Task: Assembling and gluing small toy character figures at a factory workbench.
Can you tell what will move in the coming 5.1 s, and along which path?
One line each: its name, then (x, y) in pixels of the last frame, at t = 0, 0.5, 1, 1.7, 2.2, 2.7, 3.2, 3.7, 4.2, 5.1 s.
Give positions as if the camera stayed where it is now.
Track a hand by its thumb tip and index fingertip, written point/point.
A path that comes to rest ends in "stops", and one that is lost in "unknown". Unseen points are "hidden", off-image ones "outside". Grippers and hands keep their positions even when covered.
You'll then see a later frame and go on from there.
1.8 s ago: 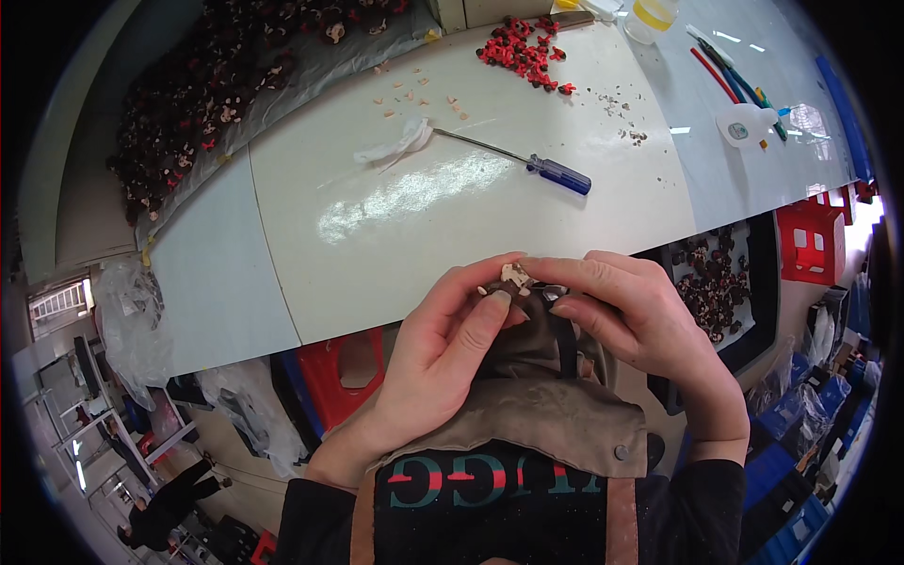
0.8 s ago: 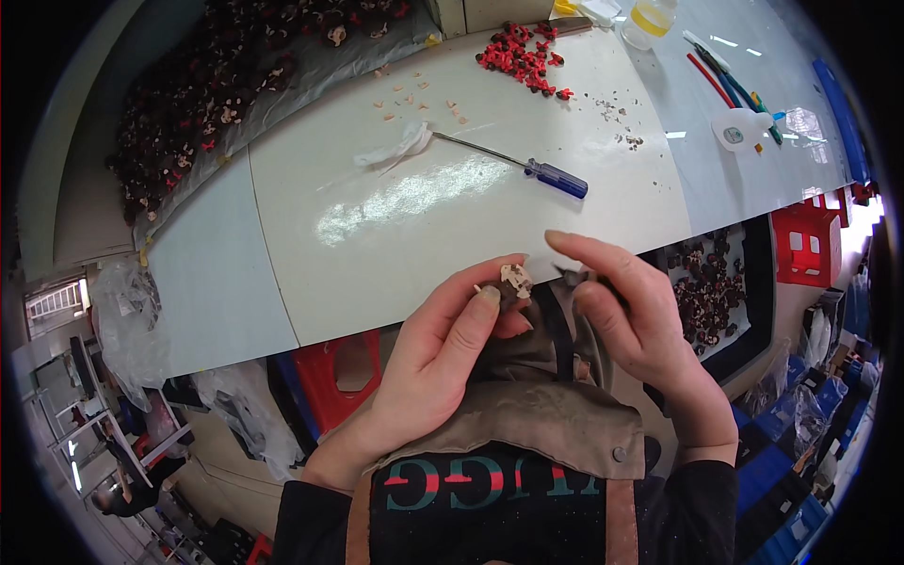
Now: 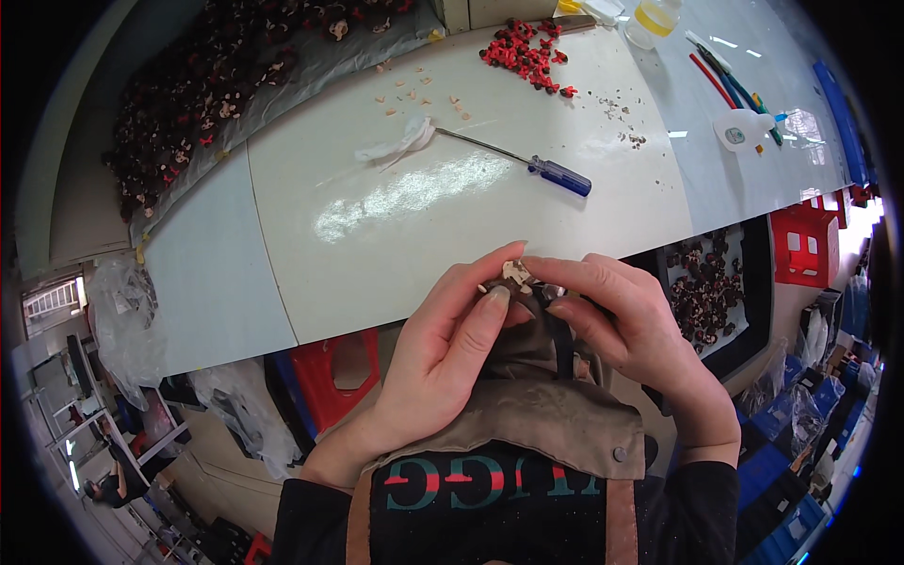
small brown and beige toy figure: (510, 278) (513, 285) (510, 270) (525, 244) (522, 243) (523, 247) stops
small dark craft knife: (555, 292) (609, 210) (552, 279) (564, 253) (551, 249) (560, 254) (568, 260) stops
left hand: (500, 303)/(515, 247) (487, 288)/(512, 253) (484, 277)/(508, 253) (531, 278)/(517, 219) (531, 275)/(516, 229) (523, 270)/(524, 236) (524, 271)/(529, 243) stops
right hand: (562, 310)/(538, 264) (616, 225)/(602, 179) (565, 289)/(538, 247) (572, 268)/(547, 215) (571, 266)/(543, 219) (580, 270)/(550, 221) (583, 275)/(550, 231) (587, 276)/(558, 232) (586, 280)/(555, 234) (583, 272)/(554, 233)

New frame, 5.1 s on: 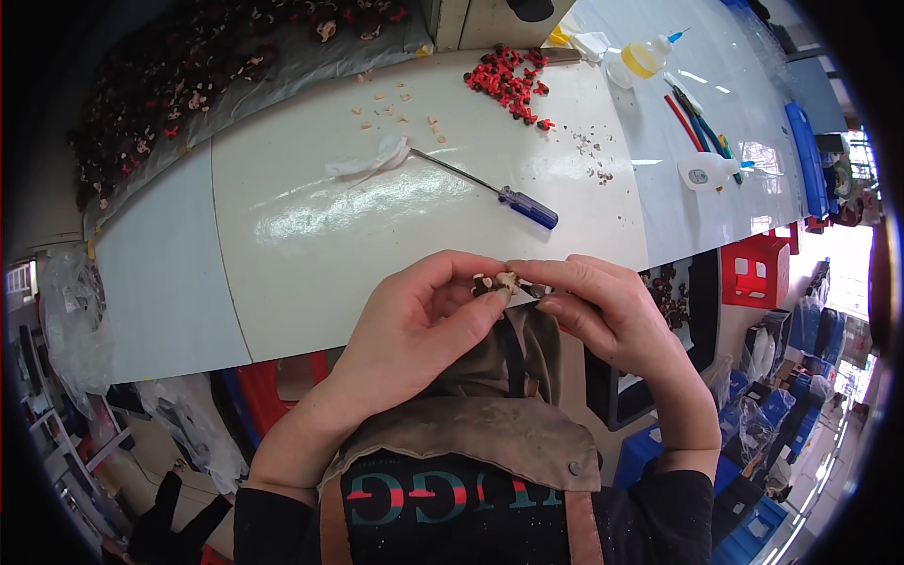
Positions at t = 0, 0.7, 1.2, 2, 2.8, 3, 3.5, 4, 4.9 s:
small brown and beige toy figure: (496, 284) (495, 281) (489, 276) (530, 270) (526, 270) (526, 271) (531, 271) (528, 275) (526, 277)
small dark craft knife: (537, 291) (598, 247) (638, 216) (666, 203) (665, 205) (663, 206) (670, 206) (657, 203) (655, 196)
left hand: (496, 299)/(500, 273) (497, 295)/(499, 275) (482, 297)/(489, 256) (522, 288)/(532, 254) (518, 288)/(530, 255) (520, 290)/(531, 256) (524, 289)/(536, 256) (517, 292)/(533, 261) (519, 296)/(534, 261)
right hand: (547, 305)/(524, 267) (550, 295)/(524, 262) (642, 219)/(619, 189) (656, 202)/(672, 168) (654, 202)/(664, 147) (651, 203)/(653, 152) (659, 196)/(661, 165) (645, 193)/(655, 200) (634, 194)/(636, 155)

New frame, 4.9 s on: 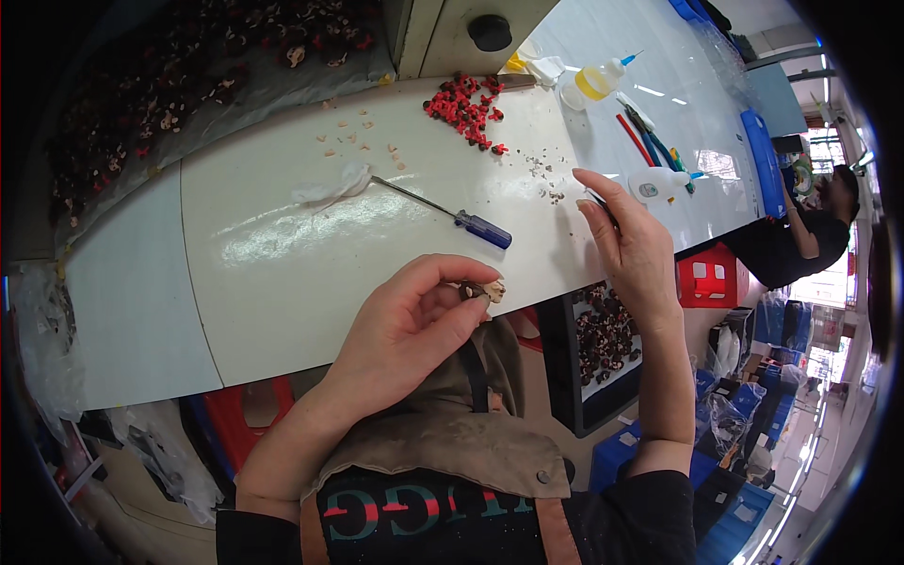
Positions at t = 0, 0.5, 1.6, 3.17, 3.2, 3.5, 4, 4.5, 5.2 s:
small brown and beige toy figure: (483, 291) (534, 215) (542, 192) (497, 300) stops
small dark craft knife: (605, 209) (611, 219) (638, 226) (527, 311) (527, 311) (522, 314) (516, 311) (574, 272) (531, 315)
left hand: (477, 309)/(490, 276) (566, 220)/(576, 209) (564, 201)/(568, 172) (489, 319)/(491, 283) (489, 320)/(492, 284) (489, 321)/(490, 288) (490, 321)/(487, 290) (473, 301)/(483, 278) (469, 292)/(493, 265)
right hand: (584, 209)/(586, 173) (590, 222)/(605, 159) (631, 232)/(636, 214) (533, 325)/(517, 290) (533, 326)/(517, 291) (529, 329)/(514, 296) (524, 324)/(512, 291) (574, 285)/(566, 245) (505, 338)/(518, 315)

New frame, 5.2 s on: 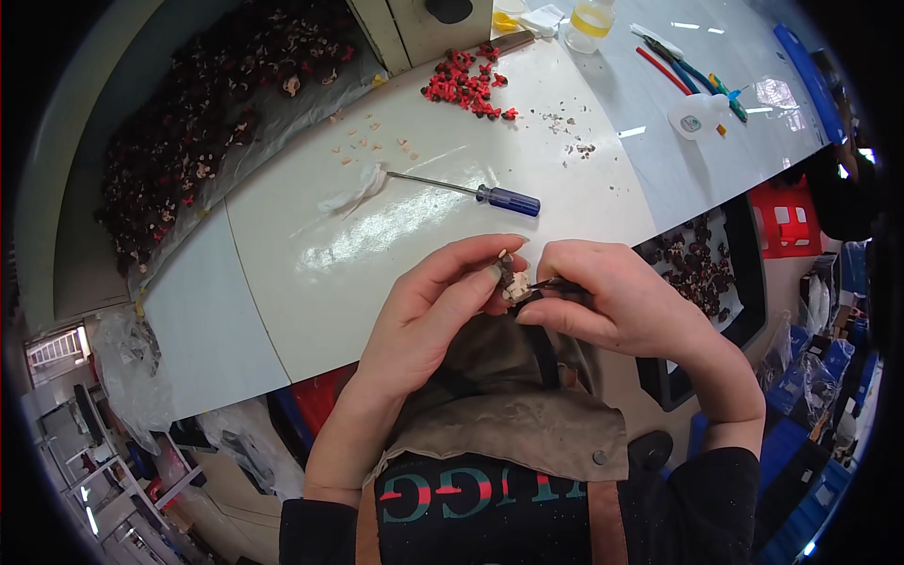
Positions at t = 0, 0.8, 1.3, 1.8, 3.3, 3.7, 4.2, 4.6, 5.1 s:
small brown and beige toy figure: (511, 278) (514, 284) (514, 284) (512, 283) (471, 259) (478, 267) stops
small dark craft knife: (561, 287) (554, 298) (555, 292) (554, 290) (534, 266) (523, 280) (526, 285) (524, 285) (522, 274)
left hand: (483, 272)/(512, 240) (488, 282)/(513, 247) (488, 285)/(513, 250) (487, 284)/(511, 247) (447, 257)/(469, 221) (460, 268)/(475, 229) (467, 273)/(477, 238) stops
right hand: (532, 315)/(548, 289) (519, 322)/(541, 298) (517, 321)/(544, 289) (515, 319)/(551, 286) (511, 287)/(524, 269) (495, 305)/(523, 277) (501, 302)/(532, 277) (500, 302)/(530, 279) (500, 297)/(532, 268)

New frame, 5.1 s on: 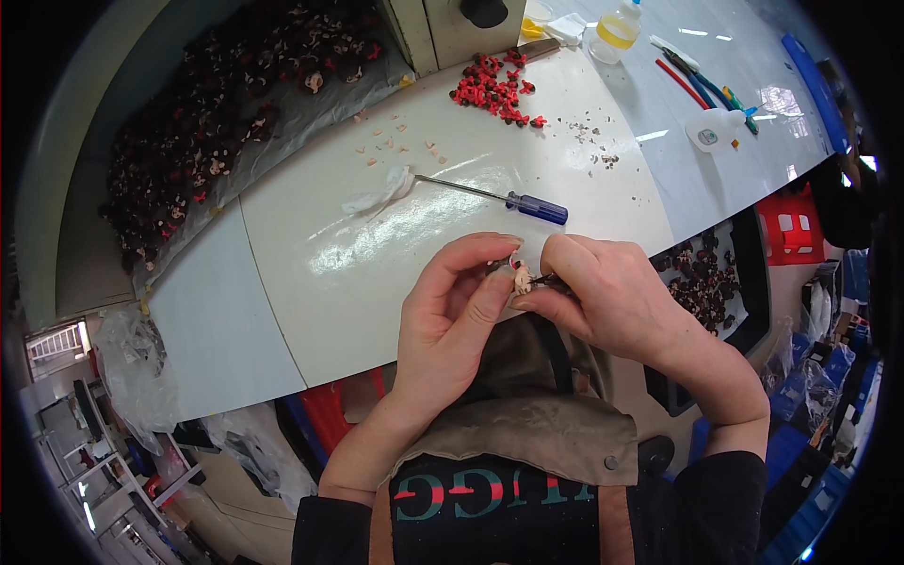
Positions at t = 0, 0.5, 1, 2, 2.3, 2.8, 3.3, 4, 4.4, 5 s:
small brown and beige toy figure: (518, 274) (520, 271) (513, 261) (512, 260) (510, 251) (536, 183) (538, 175) (549, 192) stops
small dark craft knife: (552, 281) (552, 281) (553, 267) (550, 261) (548, 252) (616, 145) (636, 161) (591, 207) stops
left hand: (500, 282)/(506, 245) (502, 273)/(508, 239) (499, 269)/(497, 236) (500, 284)/(489, 261) (501, 276)/(492, 252) (527, 199)/(529, 166) (534, 191)/(535, 158) (543, 216)/(541, 170) stops
right hand: (531, 303)/(563, 275) (526, 305)/(550, 279) (525, 288)/(561, 275) (528, 278)/(544, 280) (524, 267)/(545, 276) (609, 151)/(618, 174) (619, 170)/(628, 168) (565, 226)/(584, 213) stops

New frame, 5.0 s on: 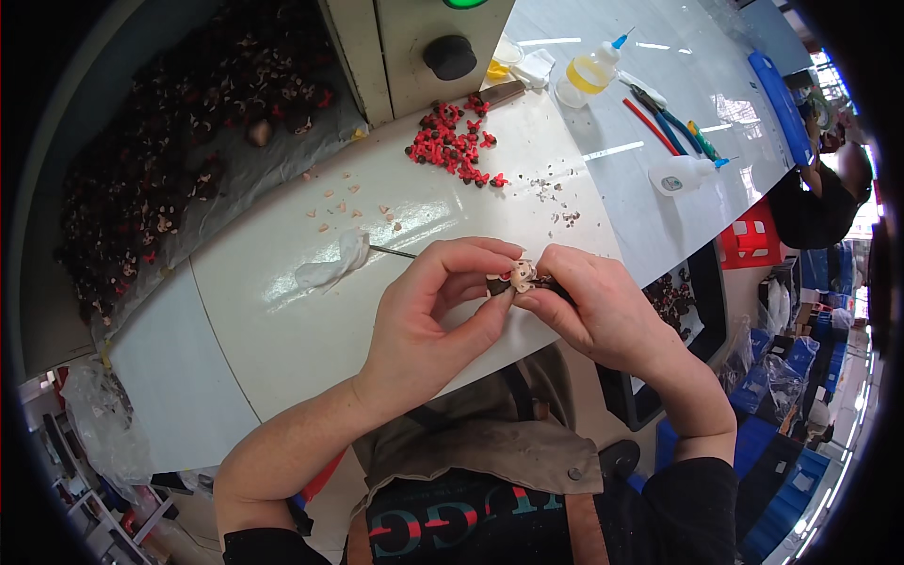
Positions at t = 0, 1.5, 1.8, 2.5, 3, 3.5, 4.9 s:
small dark craft knife: (551, 284) (569, 249) (568, 266) (547, 284) (551, 294) (546, 300) (539, 295)
left hand: (503, 304)/(507, 262) (488, 285)/(490, 241) (492, 286)/(488, 242) (496, 287)/(495, 253) (485, 261)/(513, 244) stops
right hand: (526, 300)/(540, 287) (574, 252)/(553, 232) (569, 272)/(542, 247) (559, 296)/(534, 265) (552, 303)/(527, 262) (544, 311)/(521, 265) (540, 302)/(513, 269)

